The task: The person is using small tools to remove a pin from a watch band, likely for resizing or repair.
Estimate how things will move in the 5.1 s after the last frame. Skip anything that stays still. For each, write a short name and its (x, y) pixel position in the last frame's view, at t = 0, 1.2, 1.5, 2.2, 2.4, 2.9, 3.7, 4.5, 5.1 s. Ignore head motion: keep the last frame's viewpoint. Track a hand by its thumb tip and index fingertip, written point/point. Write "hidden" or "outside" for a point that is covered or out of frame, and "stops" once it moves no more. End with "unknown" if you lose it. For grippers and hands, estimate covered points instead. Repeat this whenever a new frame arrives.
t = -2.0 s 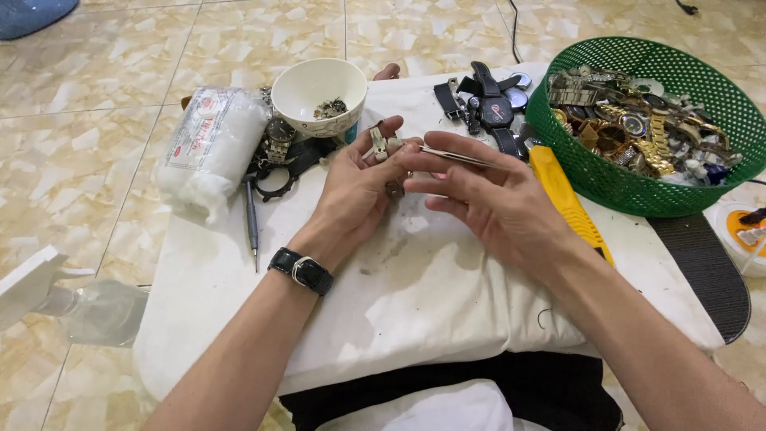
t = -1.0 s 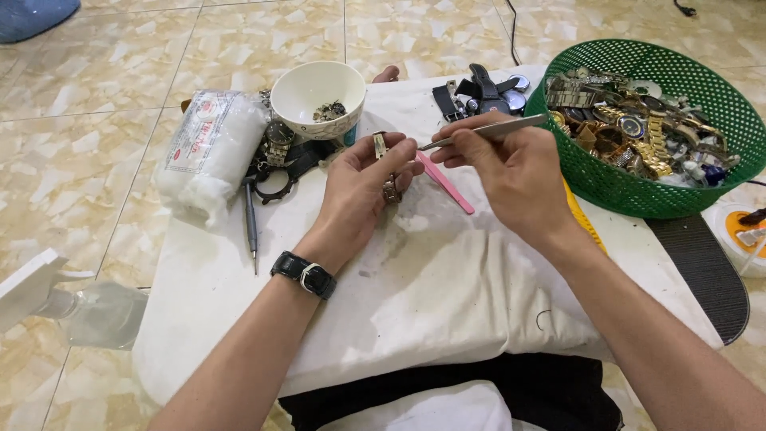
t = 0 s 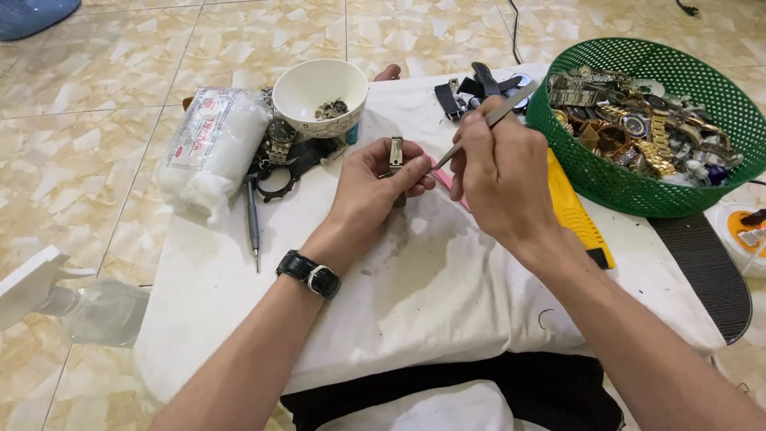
silver metal tweezers: (485, 125) (475, 140) (475, 141) (466, 145) (463, 146) (462, 149) (501, 114) (501, 124) (502, 124)
left hand: (422, 162)/(422, 157) (432, 158)/(427, 154) (437, 165)/(429, 154) (425, 161)/(426, 158) (434, 162)/(436, 162) (420, 155)/(423, 148) (412, 147)/(422, 140) (410, 155)/(420, 148) (415, 160)/(416, 145)
right hand: (471, 118)/(461, 147) (484, 110)/(461, 136) (495, 109)/(467, 133) (487, 117)/(460, 135) (484, 117)/(461, 134) (476, 120)/(462, 137) (473, 130)/(476, 112) (476, 132)/(478, 120) (471, 137)/(473, 123)

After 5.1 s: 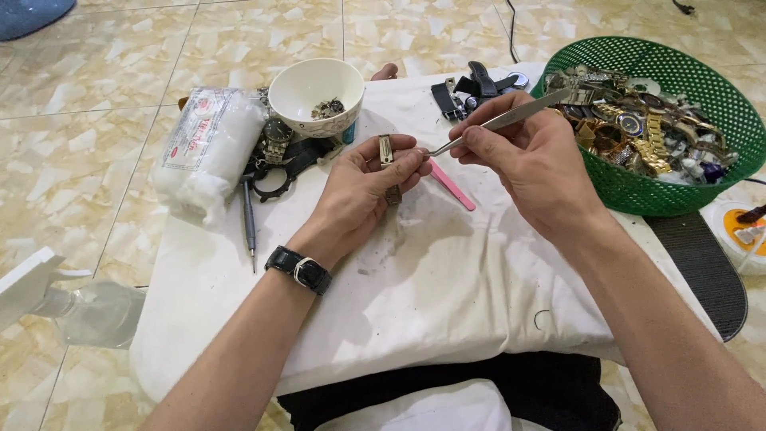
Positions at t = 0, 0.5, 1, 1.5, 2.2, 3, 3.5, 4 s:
silver metal-band wristwatch: (389, 166) (388, 166) (388, 166) (392, 167) (401, 177) stops
silver metal tweezers: (499, 122) (495, 121) (496, 126) (503, 125) (461, 152) (478, 127) (467, 137) (472, 133)
left hand: (412, 159)/(413, 144) (414, 160)/(415, 148) (415, 160)/(416, 148) (347, 111)/(416, 134) (344, 111)/(436, 149) (357, 115)/(444, 147) (370, 123)/(438, 142) (399, 141)/(421, 163)
right hand: (468, 135)/(470, 121) (464, 136)/(465, 123) (465, 138)/(468, 136) (473, 136)/(490, 128) (428, 169)/(426, 163) (446, 135)/(450, 129) (434, 148)/(438, 143) (435, 147)/(438, 139)

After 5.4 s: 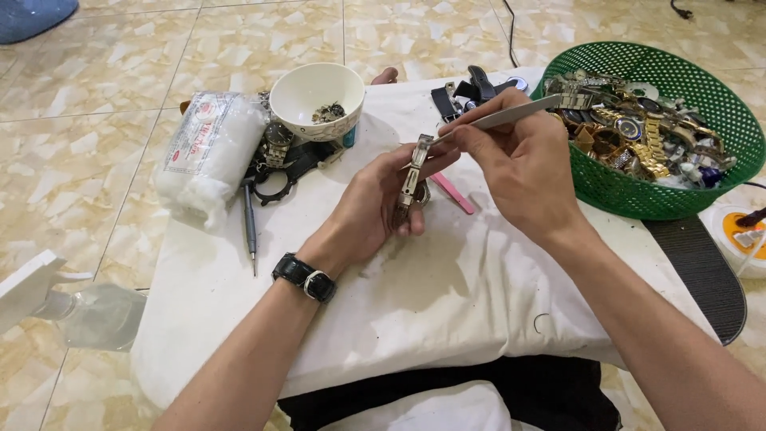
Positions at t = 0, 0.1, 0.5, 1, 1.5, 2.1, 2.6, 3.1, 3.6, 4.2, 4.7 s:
silver metal-band wristwatch: (413, 181) (412, 181) (412, 179) (412, 179) (412, 180) (410, 180) (412, 180) (399, 167) (410, 175) stops
silver metal tweezers: (497, 119) (494, 119) (476, 130) (476, 132) (473, 132) (472, 142) (477, 138) (500, 118) (476, 131) (457, 140) (451, 147)
left hand: (400, 151)/(442, 149) (402, 156)/(444, 150) (414, 182)/(438, 154) (416, 185)/(439, 156) (417, 188)/(439, 151) (418, 185)/(435, 157) (420, 184)/(431, 164) (402, 163)/(423, 133) (387, 146)/(396, 158) (386, 148)/(382, 161) (384, 144)/(374, 163)
right hand: (454, 134)/(458, 128) (451, 131)/(455, 128) (440, 144)/(443, 141) (440, 145)/(442, 142) (440, 142)/(441, 137) (437, 159)/(437, 146) (439, 154)/(442, 146) (459, 125)/(463, 123) (437, 138)/(442, 131) (420, 147)/(421, 142) (421, 153)/(417, 147)

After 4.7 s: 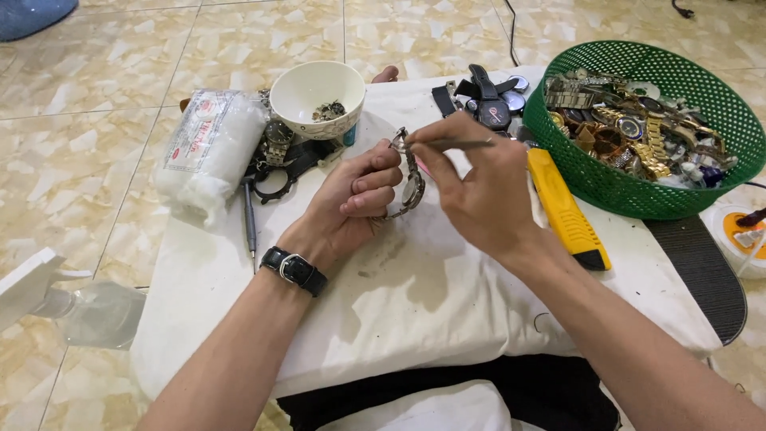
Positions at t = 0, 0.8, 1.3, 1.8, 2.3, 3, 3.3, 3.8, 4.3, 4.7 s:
silver metal tweezers: (450, 144) (463, 142) (481, 119) (477, 128) (474, 126) (489, 123) (492, 127) (493, 128) (493, 131) (468, 149)
left hand: (383, 142)/(373, 161) (392, 137)/(411, 158) (391, 137)/(405, 155) (411, 154)/(430, 163) (414, 160)/(429, 145) (420, 167)/(432, 146) (420, 167)/(423, 139) (420, 166)/(424, 139) (420, 164)/(423, 137) (423, 171)/(435, 145)
right hand: (420, 150)/(416, 144) (431, 143)/(430, 134) (438, 122)/(445, 114) (441, 134)/(446, 129) (437, 141)/(440, 138) (456, 127)/(462, 129) (469, 131)/(460, 132) (465, 131)/(457, 135) (464, 131)/(471, 131) (435, 141)/(439, 143)

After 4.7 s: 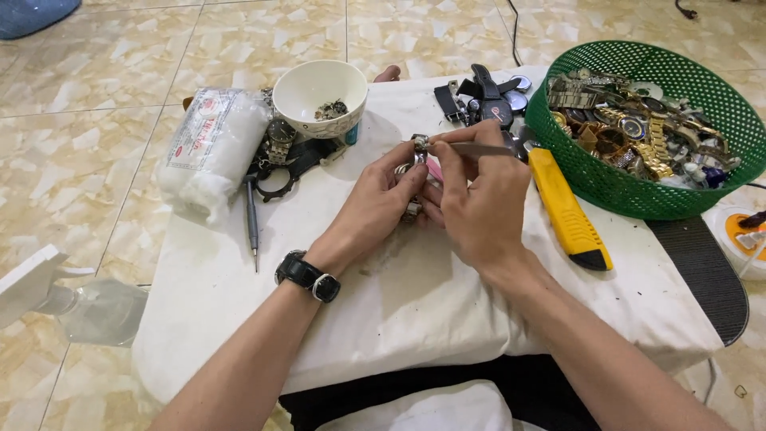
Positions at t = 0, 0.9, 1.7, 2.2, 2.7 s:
silver metal-band wristwatch: (416, 174) (422, 173) (408, 178) (408, 176) (400, 183)
silver metal tweezers: (472, 148) (506, 113) (514, 120) (509, 119) (513, 109)
left hand: (425, 170)/(437, 144) (419, 168)/(436, 140) (394, 155)/(418, 150) (407, 164)/(416, 146) (397, 136)/(427, 152)
right hand: (438, 140)/(442, 142) (471, 109)/(474, 109) (487, 121)/(495, 118) (479, 124)/(482, 121) (490, 110)/(493, 108)

